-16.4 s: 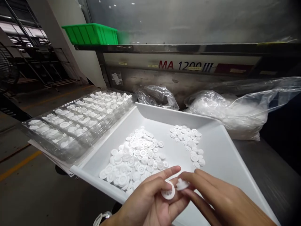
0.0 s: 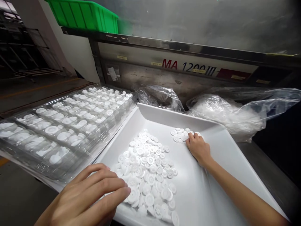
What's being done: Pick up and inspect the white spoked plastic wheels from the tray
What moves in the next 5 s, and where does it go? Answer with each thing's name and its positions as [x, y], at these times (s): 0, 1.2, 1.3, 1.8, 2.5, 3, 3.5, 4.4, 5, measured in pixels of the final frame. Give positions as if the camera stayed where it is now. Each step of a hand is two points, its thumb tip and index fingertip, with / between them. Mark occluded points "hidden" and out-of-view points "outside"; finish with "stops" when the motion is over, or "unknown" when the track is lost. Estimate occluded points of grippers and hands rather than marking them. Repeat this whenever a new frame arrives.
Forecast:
handful of white spoked plastic wheels: hidden [166, 193] [168, 192] [173, 195] [178, 193] [181, 193] [178, 192] [177, 193] [175, 189]
right hand: [187, 140]/[190, 137] [164, 191]/[154, 175] [168, 192]/[159, 170] [179, 186]/[172, 181] [182, 181]/[176, 172] [187, 179]/[185, 186] [190, 178]/[188, 176] [190, 176]/[192, 172] [184, 194]/[180, 185]

